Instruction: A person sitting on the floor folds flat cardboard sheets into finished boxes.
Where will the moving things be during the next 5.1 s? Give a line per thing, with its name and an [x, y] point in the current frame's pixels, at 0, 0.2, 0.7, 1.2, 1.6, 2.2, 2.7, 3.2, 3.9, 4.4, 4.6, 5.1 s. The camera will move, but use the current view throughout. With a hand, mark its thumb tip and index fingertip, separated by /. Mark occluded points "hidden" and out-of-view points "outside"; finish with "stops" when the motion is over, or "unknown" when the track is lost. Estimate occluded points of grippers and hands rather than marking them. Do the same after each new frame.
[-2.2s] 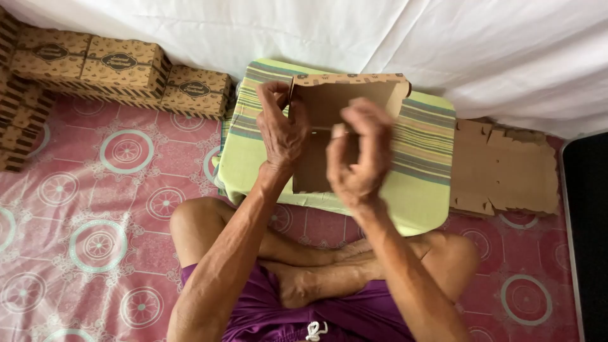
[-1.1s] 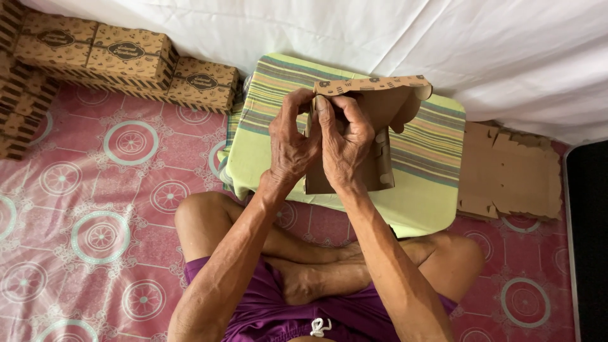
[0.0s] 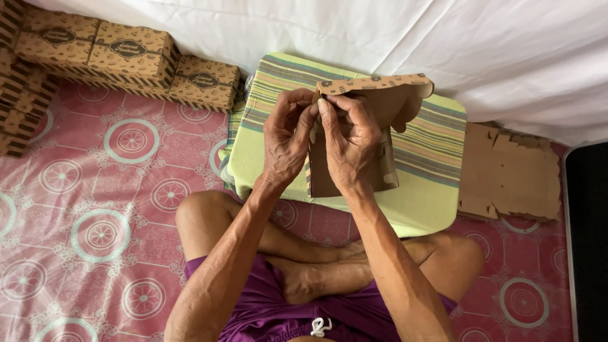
left hand: [318, 107]/[317, 95] [316, 102]/[317, 95] [313, 99]/[316, 101] [316, 100]/[316, 99] [320, 101]/[317, 101] [315, 101]/[313, 100] [317, 101]/[315, 103] [311, 101]/[314, 101] [304, 103]/[309, 91] [304, 115]/[296, 97] [308, 119]/[311, 102] [312, 113]/[317, 101]

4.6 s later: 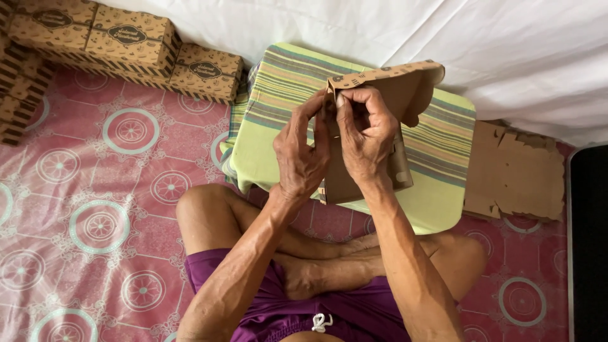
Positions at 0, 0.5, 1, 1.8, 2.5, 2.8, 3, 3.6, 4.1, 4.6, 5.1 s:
printed brown cardboard box: [372, 129] [374, 129] [377, 130] [376, 128] [376, 130] [378, 132] [376, 132] [378, 131] [381, 129] [377, 125] [363, 114]
left hand: [320, 113]/[325, 96] [325, 107]/[331, 94] [327, 107]/[337, 94] [334, 95]/[328, 86] [308, 97]/[318, 86] [303, 97]/[318, 85] [304, 99]/[317, 87] [309, 105]/[321, 94] [337, 136]/[339, 109] [331, 117]/[333, 100] [323, 93]/[324, 77]
right hand: [338, 99]/[338, 98] [336, 100]/[337, 97] [346, 100]/[347, 95] [340, 101]/[341, 98] [333, 91]/[333, 105] [333, 92]/[335, 106] [331, 90]/[333, 108] [334, 85]/[336, 103] [338, 78]/[341, 99] [434, 102]/[456, 90] [400, 125]/[405, 121]

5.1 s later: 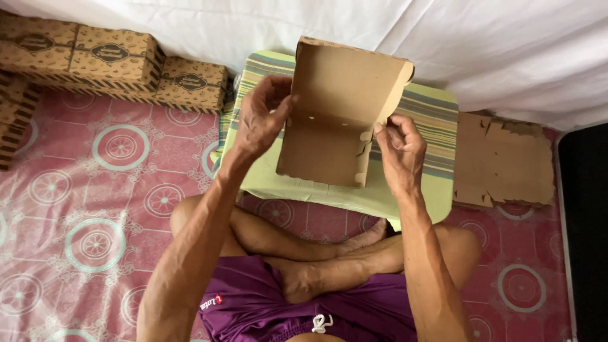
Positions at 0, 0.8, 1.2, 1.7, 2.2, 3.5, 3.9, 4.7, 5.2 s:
printed brown cardboard box: [339, 116] [332, 119] [326, 119] [328, 120] [327, 120] [328, 122] stops
left hand: [298, 99]/[297, 84] [362, 119]/[350, 99] [384, 103]/[381, 101] [379, 105]/[380, 111] [380, 110]/[380, 114] [385, 113]/[385, 118] [382, 111]/[383, 112] [378, 108]/[377, 112] [320, 126]/[318, 124]
right hand: [377, 124]/[382, 120] [405, 96]/[407, 94] [397, 101]/[397, 98] [397, 108]/[398, 105] [394, 109]/[396, 109] [398, 114]/[395, 113] [394, 115]/[395, 112] [393, 131]/[397, 106] [398, 95]/[389, 96]

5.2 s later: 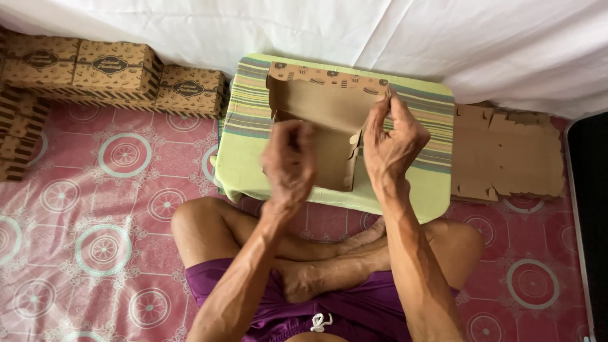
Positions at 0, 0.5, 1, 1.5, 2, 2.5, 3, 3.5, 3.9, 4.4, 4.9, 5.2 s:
printed brown cardboard box: [321, 125] [331, 116] [332, 120] [333, 123] [332, 136] [330, 142] [329, 144] [326, 144] [326, 145] [328, 143] stops
left hand: [310, 128]/[308, 127] [276, 76]/[278, 64] [281, 80]/[280, 62] [280, 87]/[283, 73] [281, 114]/[288, 85] [288, 158]/[304, 143] [276, 174]/[300, 147] [276, 182]/[295, 149] [299, 177]/[310, 154] [307, 174]/[325, 160] [283, 168]/[281, 175] [288, 151]/[287, 169]
right hand: [385, 94]/[378, 95] [388, 76]/[392, 65] [391, 80]/[390, 76] [398, 87]/[393, 97] [396, 119]/[394, 96] [380, 164]/[371, 144] [380, 173]/[369, 148] [376, 177]/[365, 154] [357, 177]/[350, 159] [349, 173]/[343, 161] [350, 136]/[353, 118] [323, 134]/[337, 104]

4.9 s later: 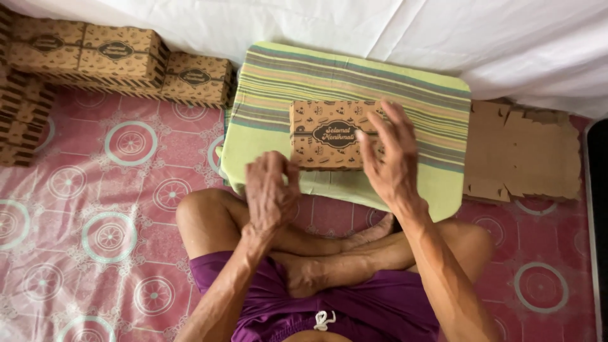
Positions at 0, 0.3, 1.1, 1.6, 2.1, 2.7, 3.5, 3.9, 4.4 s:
left hand: [290, 162]/[287, 170] [296, 145]/[294, 163] [295, 136]/[301, 154] [348, 183]/[348, 128] [351, 172]/[345, 124] [347, 170]/[351, 130] [341, 109]/[343, 101] [369, 100]/[364, 107] [316, 105]/[309, 113]
right hand: [361, 131]/[365, 112] [333, 129]/[349, 97] [335, 129]/[349, 97] [357, 125]/[359, 94] [376, 173]/[376, 142] [357, 169]/[350, 149] [381, 99]/[375, 83] [379, 101]/[365, 95] [380, 104]/[361, 102]

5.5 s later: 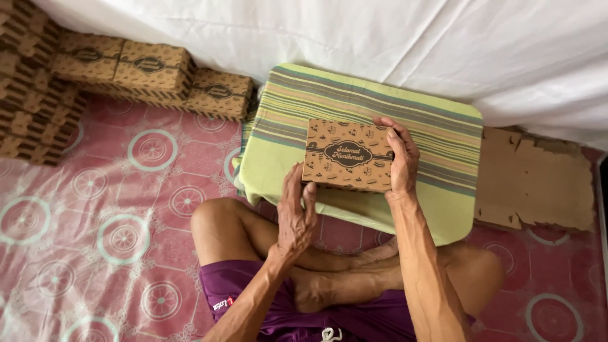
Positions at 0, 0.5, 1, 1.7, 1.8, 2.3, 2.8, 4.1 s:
printed brown cardboard box: [349, 155] [276, 153] [180, 114] [203, 91] [204, 88] [202, 82] [204, 80] [241, 79]
left hand: [309, 183]/[303, 155] [245, 166]/[229, 161] [156, 130]/[160, 136] [180, 99]/[172, 113] [181, 94]/[179, 116] [178, 85]/[189, 108] [194, 97]/[201, 111] [281, 137]/[268, 112]
right hand: [392, 135]/[385, 119] [330, 138]/[327, 121] [405, 162]/[427, 139] [414, 168]/[441, 142] [415, 168]/[444, 143] [414, 169]/[441, 146] [420, 171]/[446, 144] [492, 169]/[497, 158]

